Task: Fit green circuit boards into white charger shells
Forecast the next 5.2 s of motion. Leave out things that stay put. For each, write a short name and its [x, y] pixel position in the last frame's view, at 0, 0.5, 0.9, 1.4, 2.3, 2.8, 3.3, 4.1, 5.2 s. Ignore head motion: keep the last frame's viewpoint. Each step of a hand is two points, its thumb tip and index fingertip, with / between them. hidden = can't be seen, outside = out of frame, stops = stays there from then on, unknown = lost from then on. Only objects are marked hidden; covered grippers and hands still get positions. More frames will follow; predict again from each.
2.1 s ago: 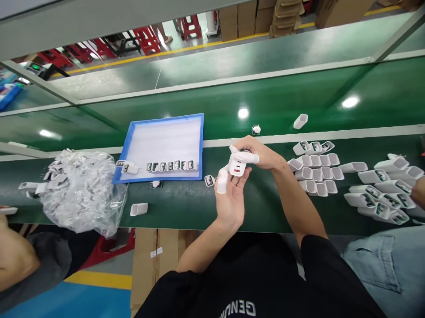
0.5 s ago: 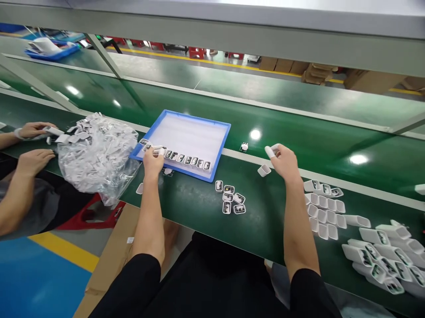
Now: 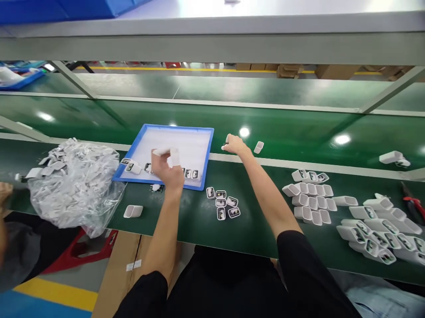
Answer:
white charger shell: [259, 147] [255, 145] [242, 143] [232, 148] [229, 164] [228, 164] [229, 164] [236, 159] [246, 154]
green circuit board: [245, 146] [269, 139] [272, 136] [243, 138] [242, 162] [240, 162] [240, 162] [238, 154] hidden
left hand: [172, 150]/[170, 150] [258, 152]/[258, 146] [243, 149]/[244, 139] [244, 155]/[228, 144] [226, 174]/[235, 160] [226, 174]/[236, 160] [227, 174]/[236, 161] [232, 163]/[244, 153] [245, 160]/[241, 153]
right hand: [224, 150]/[226, 144] [260, 147]/[263, 136] [271, 135]/[275, 120] [242, 144]/[244, 133] [244, 185]/[248, 154] [243, 183]/[246, 153] [242, 184]/[244, 153] [235, 178]/[247, 141] [252, 155]/[248, 149]

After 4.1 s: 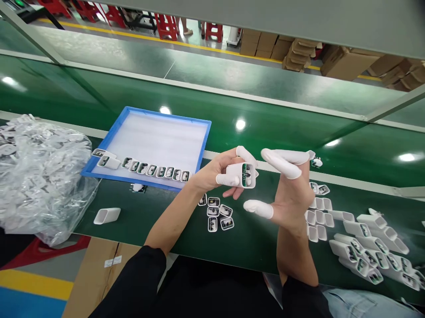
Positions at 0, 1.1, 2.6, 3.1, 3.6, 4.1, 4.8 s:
white charger shell: [240, 175] [251, 169] [103, 163] [118, 163] stops
white charger shell: [311, 155] [311, 155] [311, 155] [311, 155] [311, 155] [227, 143] [244, 180]
green circuit board: [317, 162] [317, 162] [317, 162] [317, 162] [317, 162] [250, 146] [202, 228]
left hand: [237, 183]/[251, 165] [256, 181]/[247, 166] [108, 169]/[95, 166] [111, 176]/[119, 163] [119, 157]/[115, 138] [227, 148]/[227, 140] [249, 185]/[244, 178]
right hand: [238, 203]/[264, 159] [266, 176]/[258, 162] [209, 218]/[202, 205] [228, 201]/[225, 192] [258, 145]/[257, 139] [242, 147]/[244, 141] [258, 160]/[250, 146]

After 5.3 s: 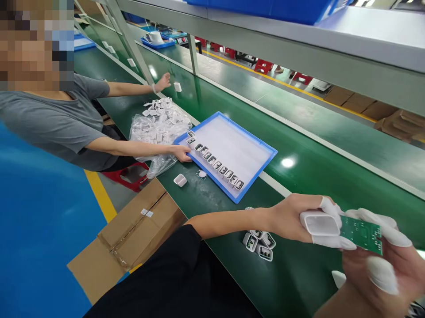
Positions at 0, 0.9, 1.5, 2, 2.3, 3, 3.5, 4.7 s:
white charger shell: [320, 224] [377, 240] [358, 233] [359, 233] [355, 231] [354, 224] [374, 223] [356, 215]
green circuit board: outside [404, 271] [372, 254] [372, 251] [376, 252] [384, 224] hidden hidden
left hand: [341, 258]/[330, 226] [335, 248]/[378, 236] [339, 256]/[375, 233] [342, 261]/[374, 232] [343, 264]/[368, 231] [343, 240]/[343, 211] [349, 242]/[338, 211] [346, 230]/[320, 206]

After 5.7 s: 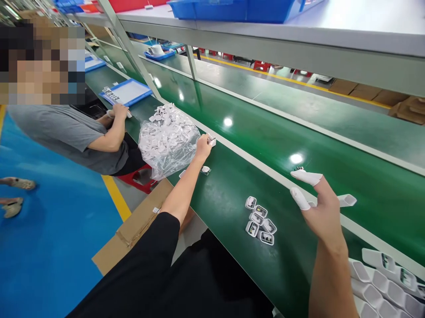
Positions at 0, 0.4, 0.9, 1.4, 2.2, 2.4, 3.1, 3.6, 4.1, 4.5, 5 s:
white charger shell: [346, 201] [346, 201] [346, 201] [346, 201] [301, 165] [316, 164] [351, 164] [351, 164] [358, 162] [356, 173] [390, 179]
green circuit board: [300, 170] [300, 170] [297, 161] [332, 163] [361, 175] [358, 175] [351, 183] [351, 181] [349, 165] hidden hidden
left hand: [214, 143]/[212, 143] [211, 140]/[209, 139] [280, 167]/[285, 159] [306, 160]/[312, 165] [294, 175]/[298, 164] [306, 176]/[310, 166] [327, 180]/[356, 172] [326, 180]/[356, 172] [338, 190]/[352, 162] [330, 205]/[345, 178] [351, 209]/[340, 183]
right hand: [291, 188]/[292, 175] [326, 188]/[328, 176] [377, 188]/[370, 180] [347, 182]/[348, 173] [336, 182]/[356, 174] [331, 186]/[350, 175] [324, 195]/[361, 181] [326, 192]/[360, 178] [320, 190]/[359, 168] [319, 191]/[342, 175] [372, 185]/[352, 182]

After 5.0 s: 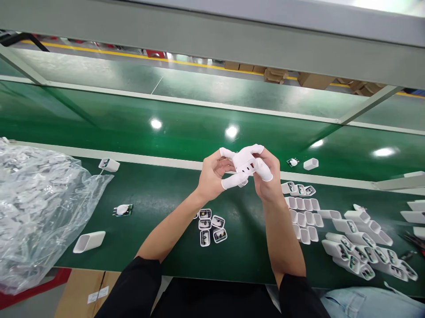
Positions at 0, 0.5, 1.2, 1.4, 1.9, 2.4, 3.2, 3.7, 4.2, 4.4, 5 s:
white charger shell: [244, 163] [239, 162] [194, 244] [187, 237] [168, 194] [170, 192] [161, 206] [150, 185] [115, 165] stops
green circuit board: [293, 163] [293, 163] [293, 163] [293, 163] [293, 163] [293, 163] [293, 163] [293, 163] [293, 163] [293, 163] [182, 159]
left hand: [250, 185]/[238, 162] [245, 172]/[232, 162] [188, 240]/[191, 228] [180, 235]/[179, 218] [169, 193]/[171, 191] [176, 191]/[172, 196] [155, 203]/[156, 201] [153, 184]/[154, 184] [121, 166]/[122, 161] [144, 157]/[143, 150] [201, 152]/[203, 147]
right hand: [250, 159]/[244, 157] [245, 155]/[234, 157] [196, 244]/[194, 225] [200, 241]/[197, 220] [239, 213]/[237, 207] [237, 214]/[236, 206] [235, 213]/[235, 207] [234, 214]/[233, 207] [234, 213]/[233, 206] [233, 212]/[233, 206] [237, 206]/[234, 203]

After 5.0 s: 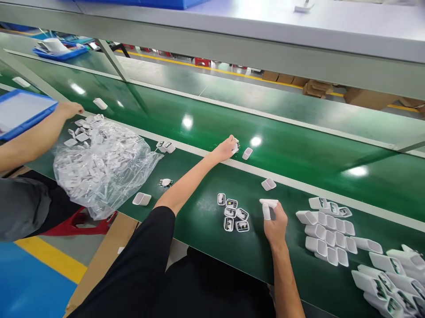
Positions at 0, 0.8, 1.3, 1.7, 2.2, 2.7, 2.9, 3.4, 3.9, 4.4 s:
green circuit board: [235, 147] [212, 170] [246, 150] [254, 153] [261, 155] [280, 164] [281, 181] [270, 184] [268, 183] [255, 161]
white charger shell: [247, 154] [236, 154] [245, 161] [247, 155] [251, 147] [262, 133] [273, 123] [277, 115] hidden [272, 130]
left hand: [234, 150]/[236, 146] [217, 172]/[217, 164] [244, 144]/[246, 155] [256, 144]/[255, 157] [256, 148]/[253, 151] [254, 173]/[249, 154] [258, 184]/[256, 162] [261, 184]/[271, 161] [261, 184]/[272, 160] [259, 172]/[262, 146]
right hand: [264, 203]/[260, 201] [233, 157]/[235, 148] [237, 164]/[244, 160] [257, 157]/[258, 150] [254, 164]/[264, 145] [272, 169]/[284, 151] [272, 182]/[290, 159] [259, 188]/[282, 165] [259, 185]/[277, 164] [255, 183]/[270, 152]

